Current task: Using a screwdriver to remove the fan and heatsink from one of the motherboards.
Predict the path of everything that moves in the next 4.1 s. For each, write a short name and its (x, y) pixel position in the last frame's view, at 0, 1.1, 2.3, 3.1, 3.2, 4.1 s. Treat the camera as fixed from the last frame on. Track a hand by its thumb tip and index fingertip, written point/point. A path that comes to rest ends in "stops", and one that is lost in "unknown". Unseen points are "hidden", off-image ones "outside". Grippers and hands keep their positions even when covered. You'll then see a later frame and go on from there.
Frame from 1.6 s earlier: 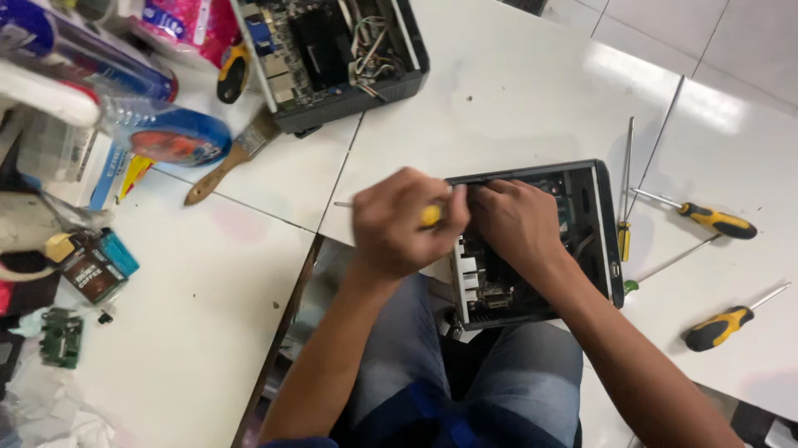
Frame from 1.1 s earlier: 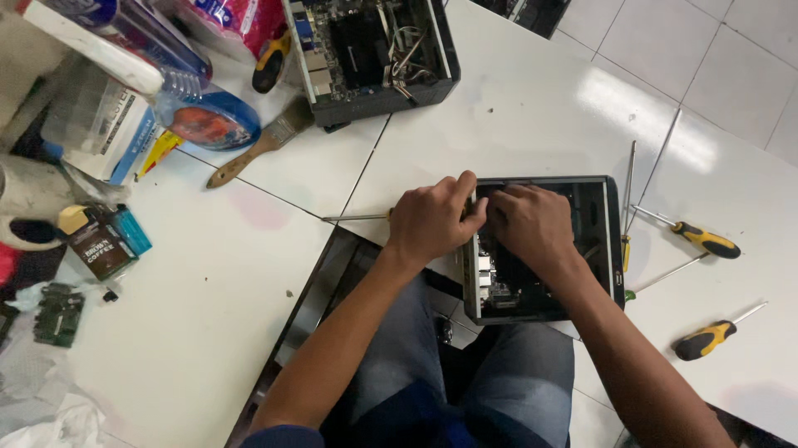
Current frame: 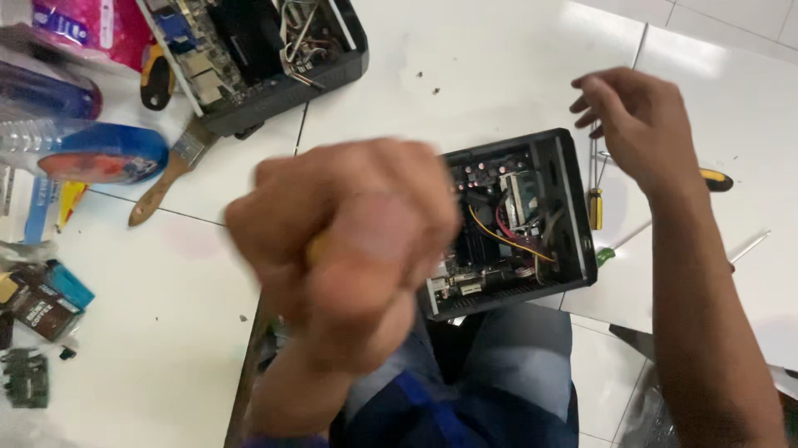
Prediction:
yellow and black screwdriver: (327, 249) (604, 86) (610, 79) (659, 81) (634, 95) (583, 100)
open black mini PC case with motherboard: (503, 225) (577, 194) (546, 209) (532, 206) (529, 208) (491, 199)
left hand: (410, 206)/(413, 260) (653, 51)/(607, 111) (664, 48)/(609, 109) (699, 105)/(625, 127) (677, 108)/(621, 133) (630, 109)/(587, 139)
right hand: (582, 86)/(565, 92) (570, 142)/(553, 130) (566, 144)/(550, 135) (575, 153)/(572, 135) (575, 154)/(569, 137) (568, 157)/(566, 148)

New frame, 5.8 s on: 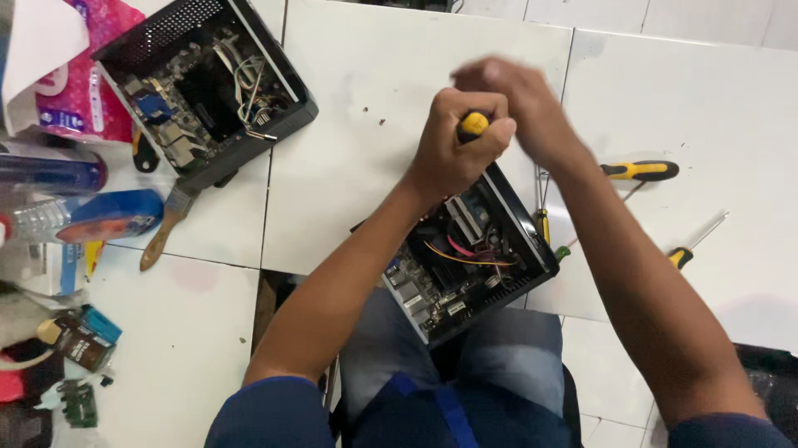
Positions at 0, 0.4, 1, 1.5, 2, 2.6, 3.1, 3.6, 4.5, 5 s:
yellow and black screwdriver: (471, 128) (494, 150) (460, 176) (461, 129) (479, 137) (459, 162) (469, 168) (467, 159) (473, 144) (460, 155)
open black mini PC case with motherboard: (455, 249) (443, 246) (424, 237) (419, 238) (417, 231) (422, 231) stops
left hand: (516, 117)/(487, 145) (531, 143)/(513, 166) (482, 147)/(483, 164) (487, 136)/(451, 122) (540, 168)/(521, 148) (515, 194)/(502, 143) (510, 184)/(473, 144) (503, 169)/(499, 163) (495, 157)/(500, 131) (519, 199)/(485, 148)
right hand: (487, 53)/(452, 71) (470, 116)/(472, 128) (474, 125)/(485, 151) (482, 133)/(479, 152) (468, 131)/(473, 153) (489, 153)/(492, 167) (488, 165)/(492, 176) (489, 170)/(492, 179) (497, 173)/(498, 178) (497, 172)/(497, 176)

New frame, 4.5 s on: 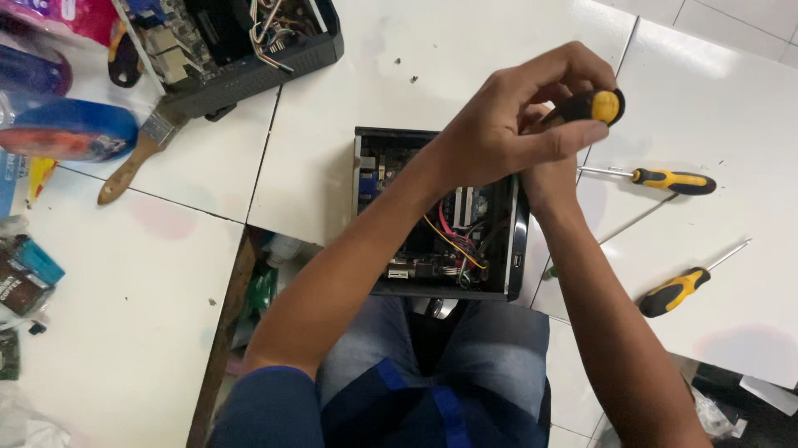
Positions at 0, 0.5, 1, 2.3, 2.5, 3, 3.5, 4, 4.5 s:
yellow and black screwdriver: (571, 113) (554, 124) (561, 134) (399, 147) (409, 150) (402, 146) (404, 147) stops
open black mini PC case with motherboard: (439, 213) (439, 214) (439, 214) (455, 210) (455, 208) (461, 206) stops
left hand: (600, 133)/(609, 103) (622, 188)/(590, 120) (612, 164)/(602, 115) (459, 120)/(438, 131) (459, 146)/(452, 136) (461, 149)/(453, 146) (466, 154)/(455, 147) stops
right hand: (529, 168)/(528, 174) (528, 167)/(527, 172) (525, 172)/(524, 175) (508, 166)/(504, 159) (509, 154)/(511, 151) (505, 161)/(509, 152) (512, 165)/(519, 159) (504, 161)/(510, 154) (511, 165)/(515, 158)

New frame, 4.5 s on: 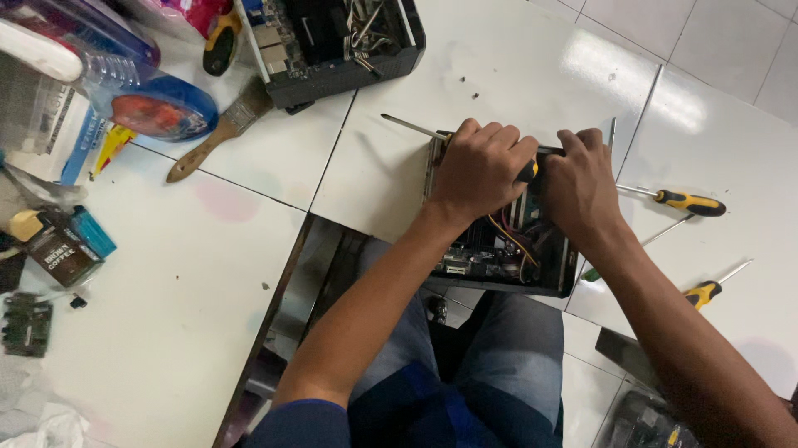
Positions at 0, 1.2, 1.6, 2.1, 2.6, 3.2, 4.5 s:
yellow and black screwdriver: (474, 149) (440, 371) (423, 251) (427, 238) (432, 240) (435, 251) (454, 270)
open black mini PC case with motherboard: (501, 215) (503, 207) (493, 222) (492, 222) (491, 221) (490, 221) (488, 229)
left hand: (527, 161)/(521, 154) (466, 373)/(471, 343) (446, 221)/(441, 282) (447, 220)/(443, 264) (457, 222)/(446, 267) (450, 231)/(452, 278) (476, 316)/(462, 266)
right hand: (549, 176)/(552, 171) (516, 171)/(526, 130) (538, 171)/(530, 156) (540, 172)/(534, 158) (539, 172)/(534, 158) (542, 174)/(537, 161) (544, 185)/(541, 174)

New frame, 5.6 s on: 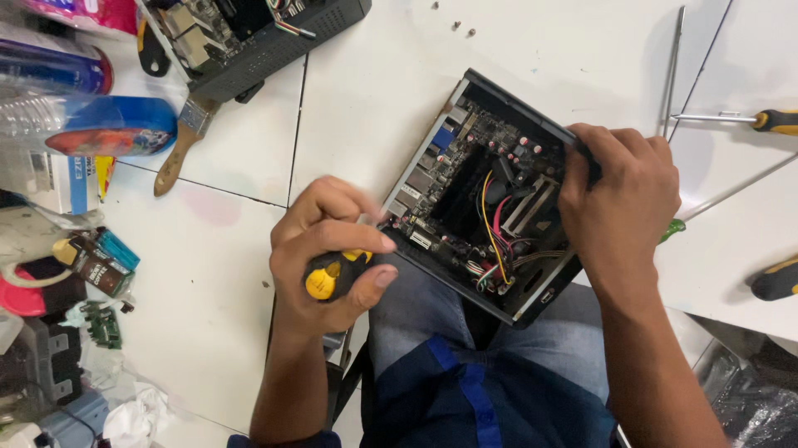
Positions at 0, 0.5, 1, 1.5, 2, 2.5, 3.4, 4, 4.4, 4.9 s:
yellow and black screwdriver: (345, 264) (351, 247) (339, 257) (353, 246) (337, 271) (336, 263) (346, 281) (343, 270) (330, 273) (330, 268)
left hand: (388, 264)/(384, 245) (322, 286)/(365, 245) (402, 306)/(346, 228) (342, 282)/(368, 240) (401, 312)/(395, 251) (370, 278)/(309, 257) (406, 314)/(404, 274) (396, 302)/(388, 254) (371, 289)/(348, 293) (373, 275)/(349, 283)

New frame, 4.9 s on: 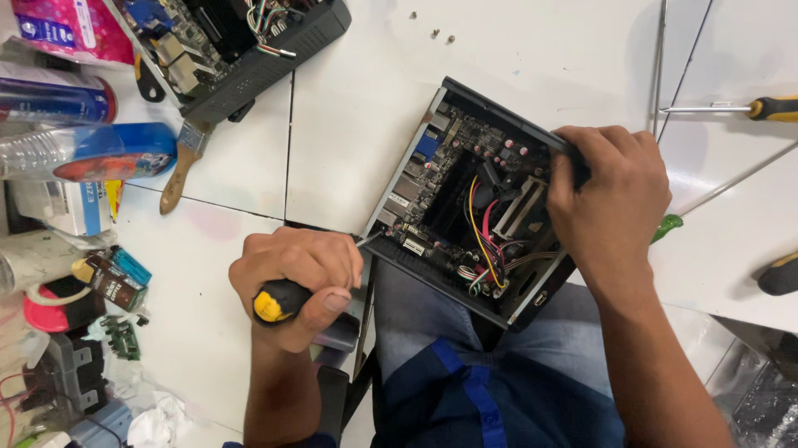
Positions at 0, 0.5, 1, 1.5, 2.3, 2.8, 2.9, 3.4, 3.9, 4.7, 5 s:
yellow and black screwdriver: (305, 286) (312, 288) (322, 294) (308, 296) (204, 294) (176, 287) (187, 295) (162, 326) (151, 337) (151, 370) (246, 360)
open black mini PC case with motherboard: (476, 204) (475, 204) (474, 205) (474, 204) (483, 209) (479, 206) (483, 206) (472, 207) (463, 205) (447, 206) (447, 206)
small metal screw: hidden hidden hidden hidden hidden hidden hidden hidden hidden (514, 14) (474, 19)
left hand: (346, 292)/(328, 299) (360, 290)/(334, 303) (382, 293)/(347, 306) (354, 301)/(330, 315) (156, 326)/(186, 324) (134, 308)/(154, 318) (154, 313)/(164, 322) (134, 344)/(157, 346) (127, 348)/(140, 354) (63, 440)/(185, 379) (184, 412)/(289, 386)
right hand: (563, 152)/(557, 137) (562, 151)/(556, 137) (561, 151)/(556, 136) (561, 149)/(555, 136) (425, 207)/(405, 185) (426, 203)/(440, 196) (423, 203)/(442, 196) (423, 195)/(422, 193) (417, 187)/(422, 174) (521, 8)/(535, 4) (515, 47)/(518, 23)

